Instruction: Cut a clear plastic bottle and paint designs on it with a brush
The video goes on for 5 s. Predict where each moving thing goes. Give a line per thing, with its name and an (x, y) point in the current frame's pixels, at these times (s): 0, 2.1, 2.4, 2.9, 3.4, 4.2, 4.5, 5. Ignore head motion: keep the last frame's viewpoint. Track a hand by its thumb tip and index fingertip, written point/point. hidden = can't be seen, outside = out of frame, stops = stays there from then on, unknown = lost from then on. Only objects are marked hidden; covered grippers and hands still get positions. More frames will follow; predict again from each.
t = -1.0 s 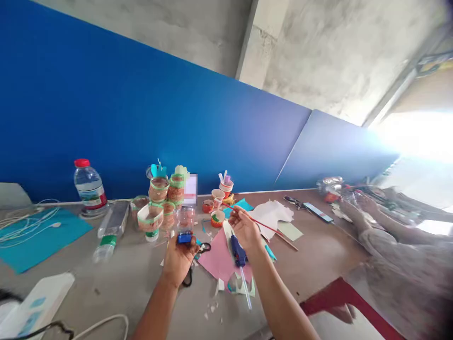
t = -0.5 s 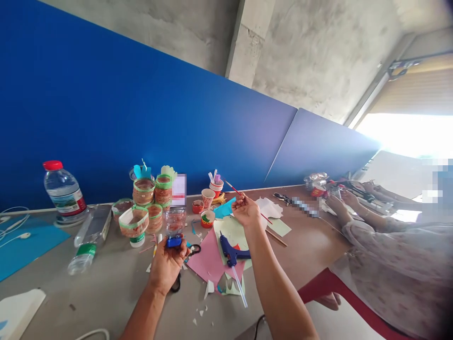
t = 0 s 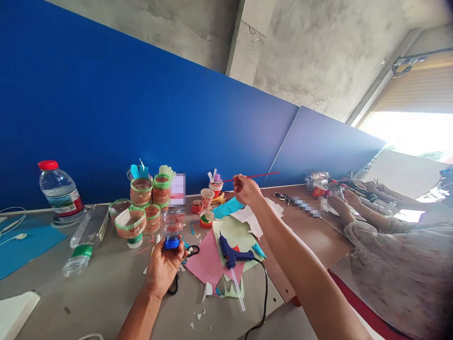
red paintbrush: (251, 177) (216, 176) (226, 177) (225, 178) (216, 181) (232, 179) (230, 184) (224, 184)
right hand: (237, 174)/(236, 177) (211, 184)/(212, 183) (217, 182)/(217, 185) (217, 182)/(217, 187) (211, 189)/(210, 190) (222, 183)/(222, 187) (221, 185)/(221, 188) (216, 186)/(217, 191)

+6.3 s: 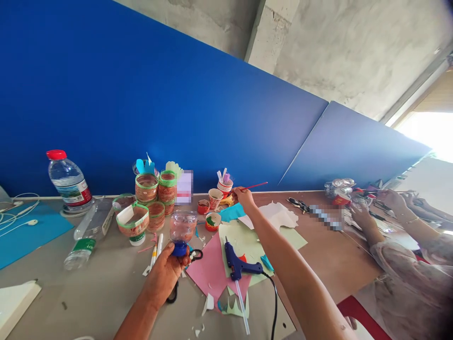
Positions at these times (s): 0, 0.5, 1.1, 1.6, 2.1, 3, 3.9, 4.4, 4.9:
red paintbrush: (247, 189) (256, 194) (240, 202) (235, 204) (232, 207) (236, 201) (244, 230) stops
right hand: (235, 184)/(233, 189) (244, 190)/(241, 193) (227, 206)/(228, 214) (223, 209)/(224, 217) (223, 210)/(223, 218) (225, 207)/(227, 214) (240, 226)/(236, 228) (235, 227)/(230, 228) (237, 228)/(232, 226)

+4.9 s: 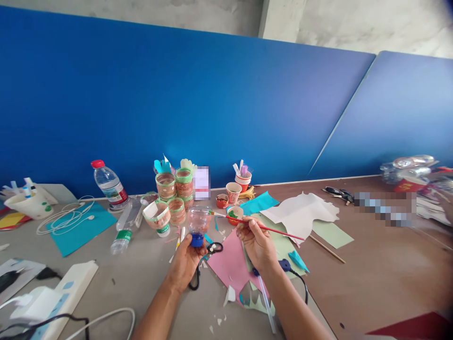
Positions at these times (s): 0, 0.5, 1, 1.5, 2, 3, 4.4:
red paintbrush: (258, 227) (259, 226) (257, 226) (255, 225) (254, 225) (255, 223) (249, 224)
left hand: (193, 233)/(199, 237) (194, 235)/(200, 239) (191, 234)/(202, 238) (190, 236)/(200, 242) (191, 234)/(202, 240) (190, 235)/(198, 243) (190, 240)/(199, 247)

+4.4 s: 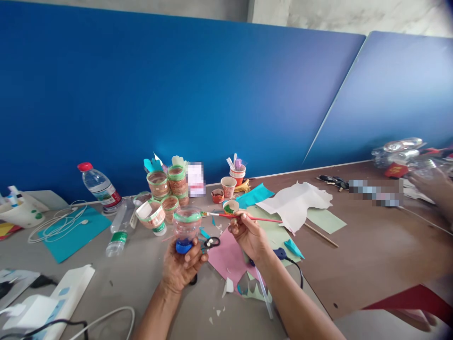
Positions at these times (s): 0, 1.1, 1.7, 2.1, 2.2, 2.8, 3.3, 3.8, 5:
cut clear bottle top with blue cap: (186, 230) (191, 222) stops
left hand: (184, 238)/(193, 244) (191, 234)/(189, 231) (190, 234)/(191, 231) (189, 234)/(191, 231) (189, 235)/(191, 232) (192, 235)/(189, 230) (194, 235)/(188, 229) (194, 234)/(187, 230) (195, 234)/(184, 230)

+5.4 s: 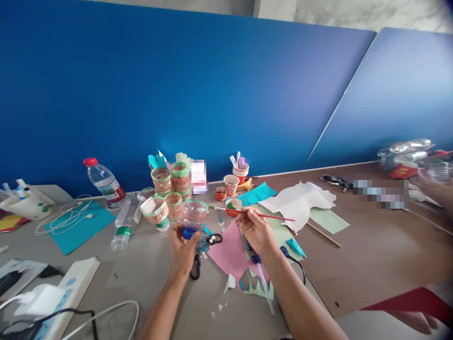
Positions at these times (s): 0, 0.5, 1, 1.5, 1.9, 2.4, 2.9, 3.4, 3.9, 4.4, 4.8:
left hand: (198, 229)/(186, 227) (198, 230)/(184, 228) (197, 231)/(183, 228) (195, 230)/(180, 229) (193, 230)/(177, 230) (191, 231)/(176, 230) (190, 231)/(178, 230) (188, 230)/(179, 230) stops

